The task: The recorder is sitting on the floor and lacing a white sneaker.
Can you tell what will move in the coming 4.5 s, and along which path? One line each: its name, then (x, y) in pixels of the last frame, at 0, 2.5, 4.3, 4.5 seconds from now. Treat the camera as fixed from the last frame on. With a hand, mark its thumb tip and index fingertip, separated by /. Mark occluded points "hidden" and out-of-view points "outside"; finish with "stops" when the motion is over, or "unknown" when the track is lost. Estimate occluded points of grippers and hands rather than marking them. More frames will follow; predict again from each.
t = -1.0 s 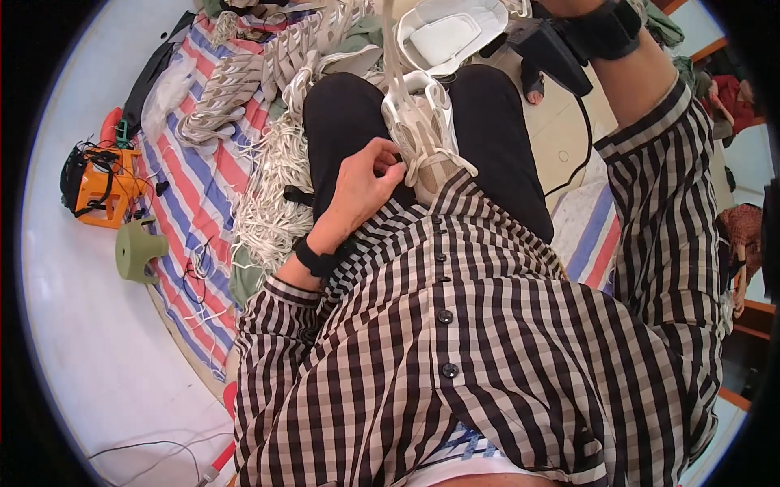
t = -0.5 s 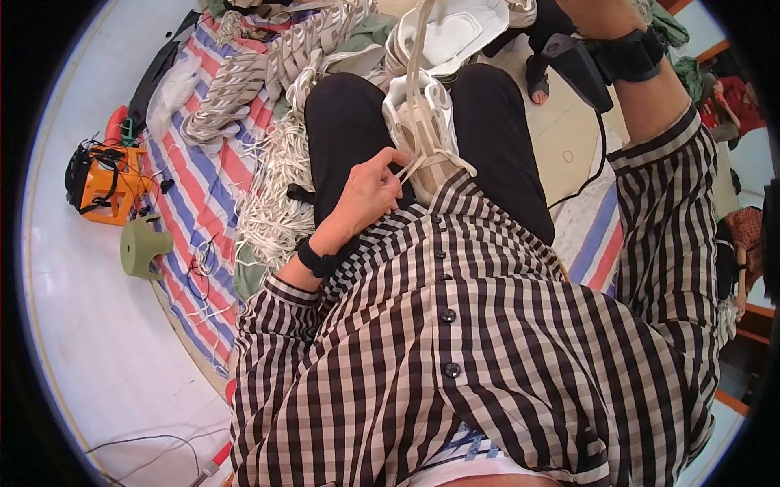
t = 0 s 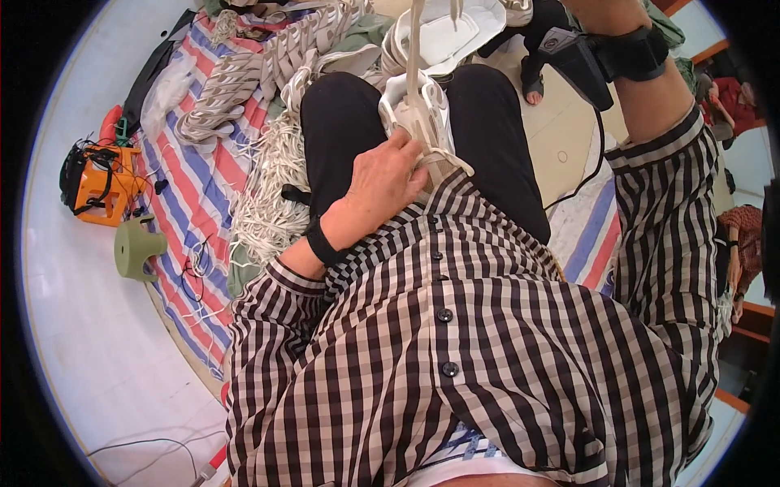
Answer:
white flat shoelace: (420, 122) (430, 125) (430, 139) (413, 146)
left hand: (421, 167)/(417, 156) (430, 206)/(443, 191) (210, 161)/(218, 158) (216, 219)/(216, 212)

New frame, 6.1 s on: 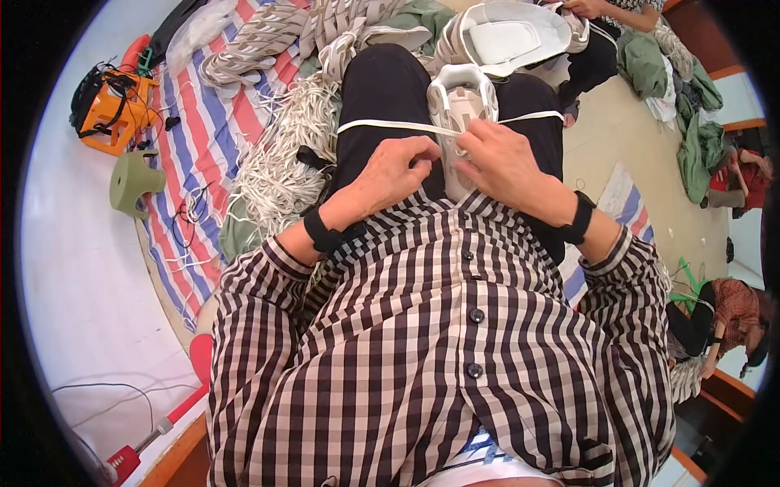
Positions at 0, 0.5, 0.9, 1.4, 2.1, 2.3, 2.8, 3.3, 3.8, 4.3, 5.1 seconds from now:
left hand: (427, 165)/(436, 156) (440, 160)/(454, 145) (454, 164)/(460, 154) (446, 148)/(443, 143) (448, 141)/(450, 138) (429, 129)/(433, 125) (420, 130)/(428, 115) (418, 137)/(423, 130) (393, 133)/(401, 121) (367, 134)/(375, 126) (242, 171)/(247, 161)
right hand: (462, 160)/(467, 146) (487, 166)/(482, 154) (510, 135)/(500, 123) (496, 140)/(505, 139) (492, 141)/(502, 143) (494, 145)/(498, 144) (481, 156)/(484, 170) (558, 110)/(560, 125) (506, 147)/(498, 128) (523, 124)/(519, 119) (639, 143)/(635, 138)

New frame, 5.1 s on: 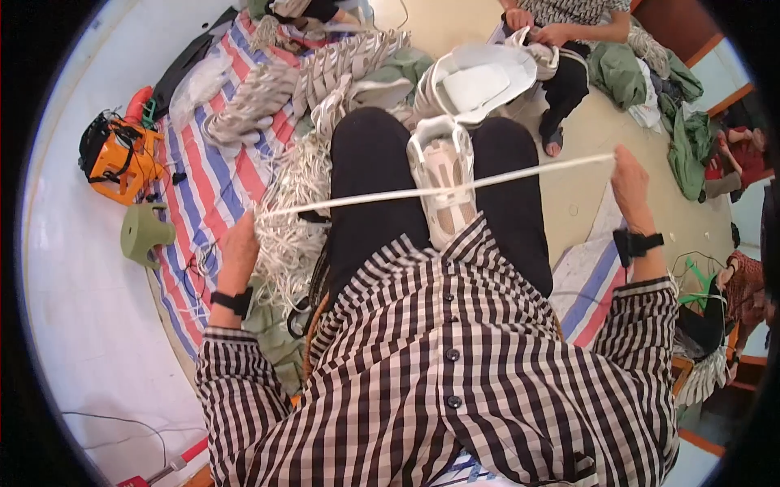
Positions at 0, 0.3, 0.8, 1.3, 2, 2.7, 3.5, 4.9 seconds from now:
white flat shoelace: (446, 190) (452, 197) (461, 199) (455, 202) (452, 194) (449, 192) (453, 192) (451, 202)
left hand: (248, 231)/(252, 221) (201, 264)/(202, 253) (189, 242)/(182, 226) (191, 305)/(188, 301) (202, 327)/(200, 323) (217, 353)/(216, 353) (328, 196)/(334, 186) (425, 199)/(426, 193)
right hand: (621, 161)/(617, 157) (692, 218)/(691, 215) (715, 303)/(716, 302) (641, 209)/(638, 203) (493, 171)/(493, 174) (482, 174)/(482, 173) (483, 178)/(484, 181) (479, 189)/(474, 183)

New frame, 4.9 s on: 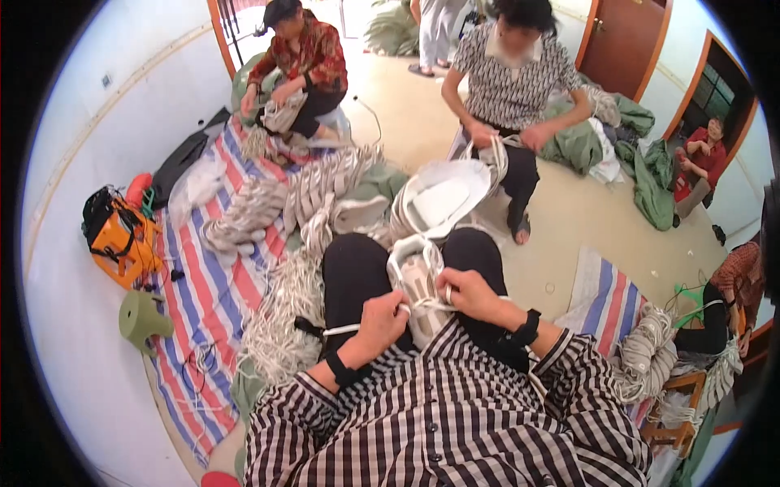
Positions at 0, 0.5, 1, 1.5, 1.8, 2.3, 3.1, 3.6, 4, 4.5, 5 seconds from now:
white flat shoelace: (425, 306) (427, 304) (423, 306) (422, 305) (423, 305) (425, 304) (388, 321) (418, 296) stops
left hand: (403, 306)/(404, 302) (394, 312)/(412, 298) (406, 312)/(412, 300) (405, 307)/(412, 302) (414, 300)/(418, 300) (419, 300)/(410, 297) (484, 377)/(478, 385) (393, 156)/(395, 137) (374, 293)/(380, 281) (341, 299)/(340, 302) (281, 317)/(281, 319)
right hand: (447, 292)/(442, 287) (459, 282)/(445, 275) (434, 295)/(432, 288) (437, 290)/(438, 288) (437, 290)/(439, 287) (428, 287)/(430, 281) (288, 274)/(286, 265) (468, 317)/(457, 297) (471, 306)/(473, 301) (496, 254)/(492, 251) (460, 249)/(457, 262)

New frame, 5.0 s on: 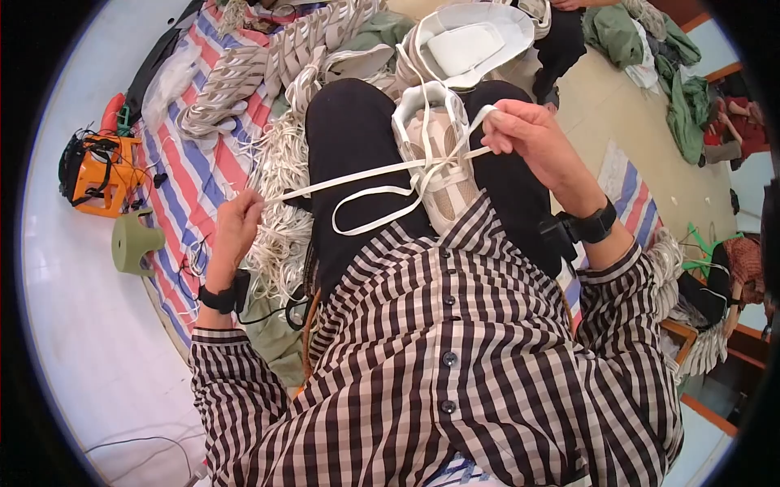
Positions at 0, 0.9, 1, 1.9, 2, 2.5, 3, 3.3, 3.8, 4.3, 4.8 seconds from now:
left hand: (257, 203)/(257, 205) (207, 229)/(207, 227) (225, 204)/(226, 197) (419, 188)/(412, 180) (427, 201)/(417, 185) (391, 159)/(394, 169) (400, 162)/(407, 177) (411, 180)/(427, 185) (419, 169)/(421, 167) (422, 171)/(424, 163) (413, 189)/(427, 178)
right hand: (501, 108)/(496, 126) (466, 135)/(463, 137) (469, 127)/(464, 123) (438, 133)/(438, 126) (433, 137)/(432, 131) (475, 104)/(470, 99) (666, 69)/(658, 56) (659, 64)/(656, 60) (649, 65)/(646, 59) (504, 132)/(499, 124) (477, 161)/(478, 160)

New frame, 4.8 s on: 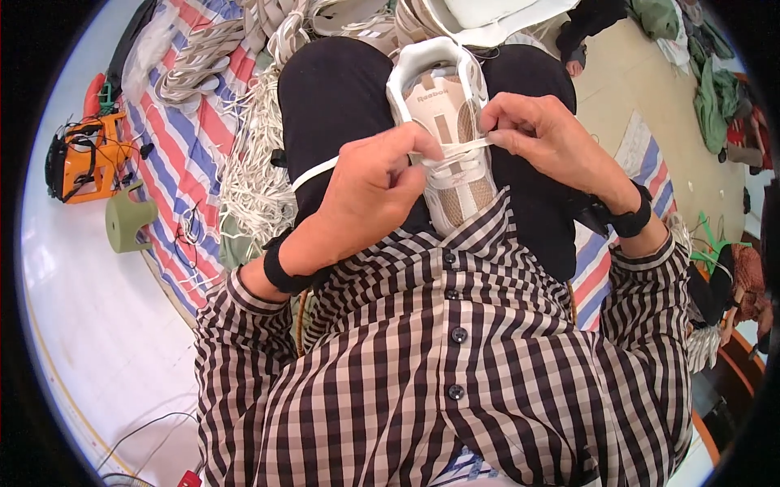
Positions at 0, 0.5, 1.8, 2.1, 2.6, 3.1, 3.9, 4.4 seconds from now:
white flat shoelace: (455, 150) (453, 149) (451, 145) (452, 141) (456, 132) (448, 138) stops
left hand: (414, 168)/(432, 156) (412, 191)/(427, 180) (420, 165)/(437, 141) (421, 163)/(438, 142) (380, 140)/(386, 122) (330, 155)/(329, 161) (375, 161)/(384, 129) (335, 157)/(347, 139)
right hand: (495, 134)/(496, 132) (543, 117)/(546, 106) (482, 149)/(484, 140) (480, 147)/(489, 140) (493, 123)/(497, 125) (489, 137)/(483, 130) (498, 120)/(488, 105) (519, 109)/(509, 101)

